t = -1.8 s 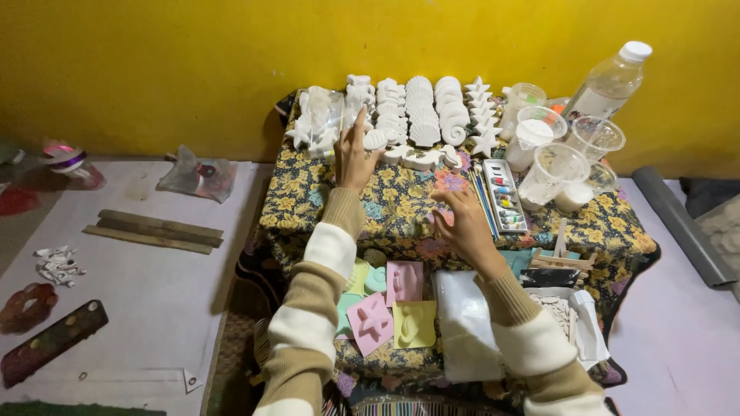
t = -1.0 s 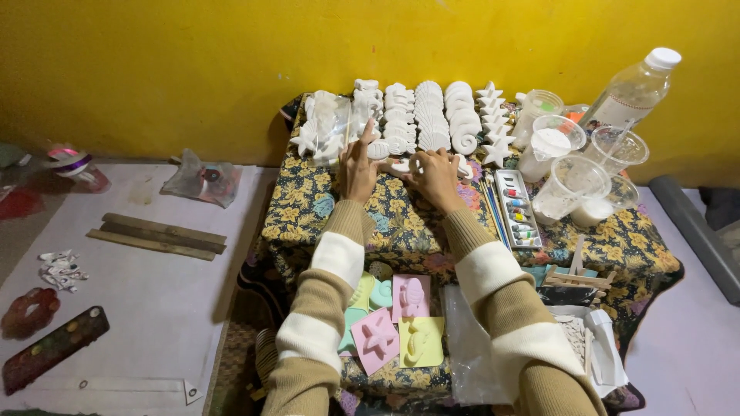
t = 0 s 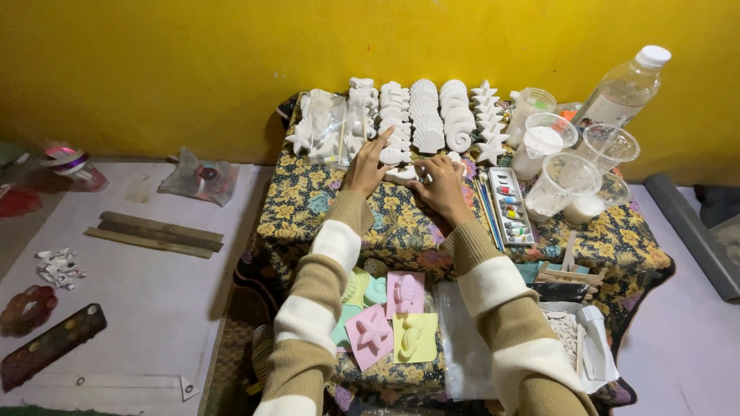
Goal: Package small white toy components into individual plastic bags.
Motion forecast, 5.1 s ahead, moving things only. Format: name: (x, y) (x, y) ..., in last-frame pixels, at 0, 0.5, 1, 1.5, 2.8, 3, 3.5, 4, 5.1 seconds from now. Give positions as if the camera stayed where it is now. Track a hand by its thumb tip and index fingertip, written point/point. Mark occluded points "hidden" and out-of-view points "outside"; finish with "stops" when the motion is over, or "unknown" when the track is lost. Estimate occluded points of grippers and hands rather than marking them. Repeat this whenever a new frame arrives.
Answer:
white plaster dolphin: (402, 174) (402, 175) (403, 176) (403, 174) (393, 163) stops
clear plastic bag: (327, 127) (327, 127) (327, 127) (327, 127) (325, 118) (327, 115) (361, 147) (420, 263) (442, 286)
white plaster dolphin: (325, 149) (325, 149) (325, 149) (325, 149) (332, 138) (335, 134) (368, 173) (442, 276) (434, 311)
thin wooden paintbrush: (342, 135) (342, 135) (342, 135) (342, 135) (344, 128) (343, 127) (383, 158) (432, 246) (440, 276)
small yellow paint tube: (330, 159) (330, 159) (330, 159) (330, 159) hidden hidden (372, 191) hidden hidden
left hand: (390, 171)/(392, 129) (388, 183)/(393, 161) (394, 185)/(394, 176) (393, 184)/(392, 176) (320, 132)/(313, 129) (325, 122)/(318, 122) (345, 160)/(345, 167) (367, 243)/(381, 238) (416, 283)/(441, 293)
right hand: (410, 186)/(415, 165) (407, 187)/(417, 162) (424, 195)/(434, 167) (420, 179)/(440, 162) (433, 183)/(433, 173) (434, 183)/(434, 175) (409, 219)/(413, 201) (459, 272)/(450, 273) (461, 254)/(464, 262)

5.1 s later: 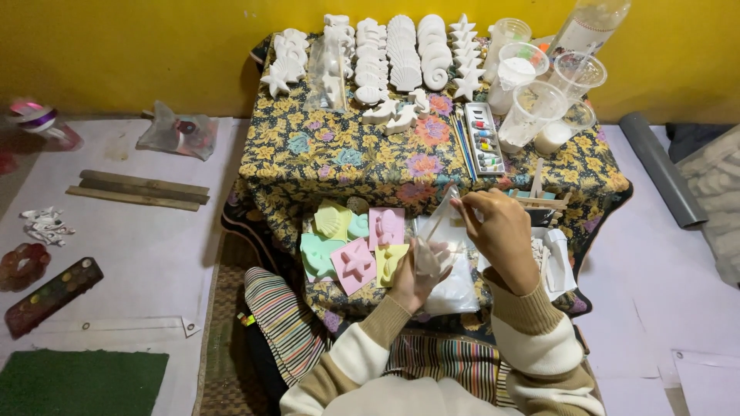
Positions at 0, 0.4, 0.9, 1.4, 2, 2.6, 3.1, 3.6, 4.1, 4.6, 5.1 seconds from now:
clear plastic bag: (437, 237) (442, 234) (456, 226) (465, 236) (446, 261) (439, 247) (443, 267) stops
white plaster dolphin: (429, 261) (431, 257) (422, 252) (385, 247) (401, 259) (410, 263) (424, 273) (414, 238) (405, 216) (423, 190) (415, 201)
thin wooden paintbrush: (435, 226) (435, 225) (403, 235) (380, 226) (396, 236) (409, 239) (429, 258) (444, 131) (457, 149) stops
small yellow paint tube: hidden (438, 260) (428, 258) (398, 248) (413, 262) (420, 271) (422, 254) (423, 237) (416, 214) (472, 163) (485, 150)
left hand: (410, 238)/(435, 246) (412, 236)/(434, 240) (408, 231)/(425, 233) (375, 228)/(387, 228) (395, 238)/(418, 242) (413, 243)/(421, 249) (436, 261)/(437, 263) (417, 219)/(433, 219) (393, 200)/(408, 193) (411, 173)/(421, 162) (407, 184)/(412, 185)
right hand: (455, 205)/(459, 213) (460, 196)/(463, 206) (496, 189)/(497, 191) (507, 265)/(543, 253) (455, 299)/(470, 290) (425, 278)/(424, 267) (418, 253)/(417, 239) (450, 144)/(449, 146) (423, 212)/(428, 207) (462, 167)/(464, 159) (488, 157)/(480, 155)

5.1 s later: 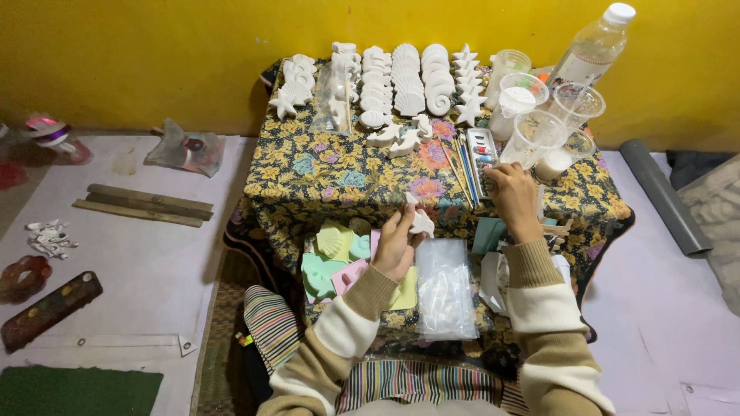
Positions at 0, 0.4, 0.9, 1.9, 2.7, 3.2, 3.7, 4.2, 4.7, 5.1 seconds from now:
small white plaster seahorse: (423, 125) (423, 125) (423, 125) (423, 125) (423, 125) (423, 125) (423, 125) (423, 125) (429, 128) (398, 107)
white plaster dolphin: (420, 218) (420, 209) (402, 163) (383, 151) (376, 151) stops
white plaster dolphin: (336, 112) (336, 112) (336, 112) (336, 112) (348, 108) (349, 110) (349, 112) (350, 116) (346, 124) (342, 106)
thin wooden paintbrush: (347, 102) (347, 102) (347, 102) (347, 102) (356, 97) (356, 99) (355, 102) (360, 106) (358, 114) (352, 93)
small yellow paint tube: (489, 171) (512, 158) stops
left hand: (412, 202)/(417, 203) (413, 195)/(419, 199) (404, 172)/(389, 146) (374, 159)/(373, 149) (346, 105)/(331, 98) (342, 96)/(333, 100) (332, 99)/(324, 97) (345, 95)/(333, 91) (333, 101)/(331, 98) (325, 82)/(329, 75)
right hand: (492, 177)/(484, 176) (419, 229)/(427, 197) (407, 160)/(411, 143) (420, 155)/(415, 143) (424, 150)/(417, 137) (421, 151)/(416, 136) (427, 150)/(423, 133) (434, 139)/(439, 134) (426, 134)/(446, 122) (393, 112)/(403, 103)

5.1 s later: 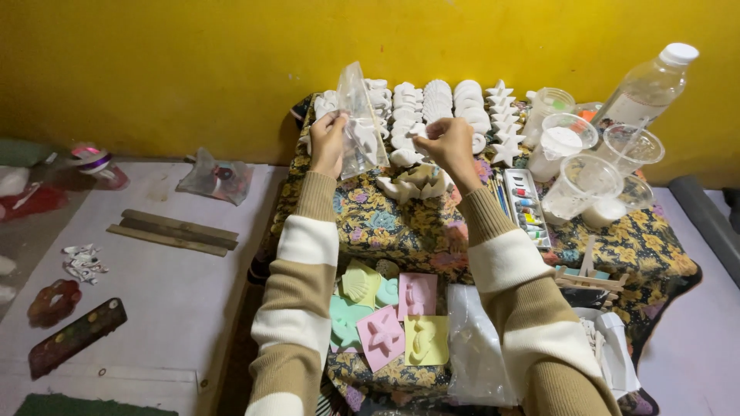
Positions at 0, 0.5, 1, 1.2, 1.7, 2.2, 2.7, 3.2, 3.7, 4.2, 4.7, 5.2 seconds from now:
small white plaster seahorse: (419, 139) (377, 124) (369, 139) stops
clear plastic bag: (362, 121) (342, 169) (387, 209) (415, 229) (447, 300) (469, 303) (498, 297) (483, 320) (479, 327) (476, 317) (472, 334) (472, 334)
white plaster dolphin: (367, 140) (351, 192) (396, 232) (424, 245) (454, 294) (443, 300) (453, 309) (435, 296) (466, 321) (462, 323) (458, 351) (461, 309)
thin wooden paintbrush: (376, 128) (365, 183) (412, 221) (439, 228) (454, 276) (437, 287) (411, 292) (387, 290) (423, 291) (425, 290) (451, 315) (472, 195)
small blue paint tube: (357, 150) (346, 212) (390, 249) (421, 269) (432, 287) (442, 303) (451, 317) (429, 314) hidden hidden hidden hidden
left hand: (351, 115)/(354, 108) (327, 162)/(329, 160) (370, 202)/(371, 199) (392, 220)/(394, 218) (391, 271)/(423, 263) (419, 280)/(436, 272) (442, 287)/(454, 292) (426, 281)/(440, 280) (459, 303)/(474, 309) (458, 306)/(466, 312) (466, 340)/(467, 346) (458, 297)/(463, 302)
right hand: (414, 142)/(424, 133) (370, 143)/(373, 134) (410, 160)/(400, 174) (426, 275)/(424, 241) (494, 293)/(490, 287) (501, 280)/(495, 288) (544, 265)/(545, 261) (512, 347)/(523, 338) (481, 369)/(499, 360) (456, 338)/(457, 317) (460, 321)/(458, 305) (469, 207)/(474, 202)

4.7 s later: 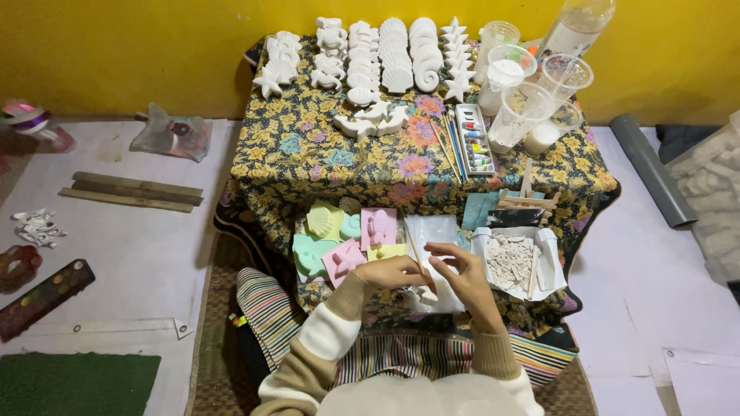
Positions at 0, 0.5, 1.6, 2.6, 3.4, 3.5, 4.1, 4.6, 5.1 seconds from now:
white plaster dolphin: (425, 291) (427, 250) (412, 224) (409, 230) (421, 223) (422, 228) (388, 215) (364, 140) (334, 88)
thin wooden paintbrush: (417, 257) (436, 139) (448, 141) stops
small blue paint tube: hidden hidden (415, 241) (464, 110) (456, 110) (458, 109) (465, 108) stops
left hand: (434, 280)/(434, 287) (424, 240)/(430, 245) (418, 225)/(419, 219) (401, 223)/(412, 219) (417, 235)/(408, 205) (416, 241)/(409, 212) (401, 219)/(380, 186) (368, 132)/(360, 129) (340, 85)/(338, 87)
right hand: (426, 262)/(424, 247) (434, 153)/(440, 147) (415, 245)/(419, 232) (469, 120)/(467, 119) (458, 123)/(458, 124) (459, 124)/(460, 126) (384, 231)/(383, 203) (407, 202)/(426, 173) (437, 229)/(448, 213)

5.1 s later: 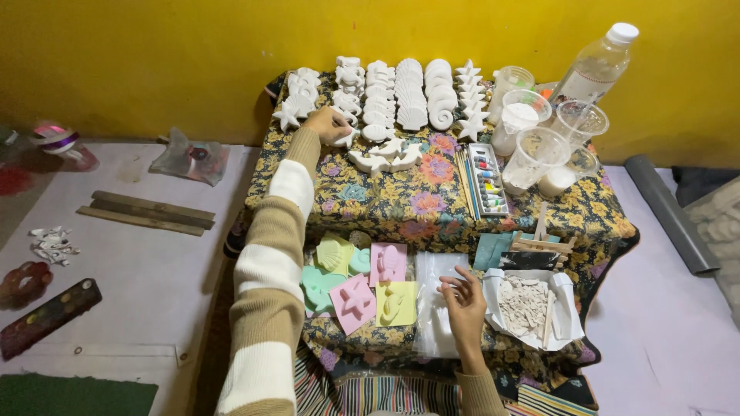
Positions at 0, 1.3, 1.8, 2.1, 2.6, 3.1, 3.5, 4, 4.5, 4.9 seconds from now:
white plaster dolphin: (345, 136) (337, 159) stops
left hand: (351, 131)/(349, 133) (402, 299)/(391, 283) (407, 314)/(409, 309) (403, 309)/(407, 308) (410, 301)/(410, 288) (409, 308)/(414, 298) (409, 305)/(410, 302) (408, 303)/(406, 300) (408, 300)/(408, 305) (405, 289)/(408, 295)
right hand: (444, 285)/(456, 268) (385, 326)/(382, 298) (387, 344)/(390, 332) (391, 343)/(389, 317) (393, 338)/(392, 322) (391, 338)/(390, 320) (391, 339)/(390, 321) (395, 338)/(394, 320) stops

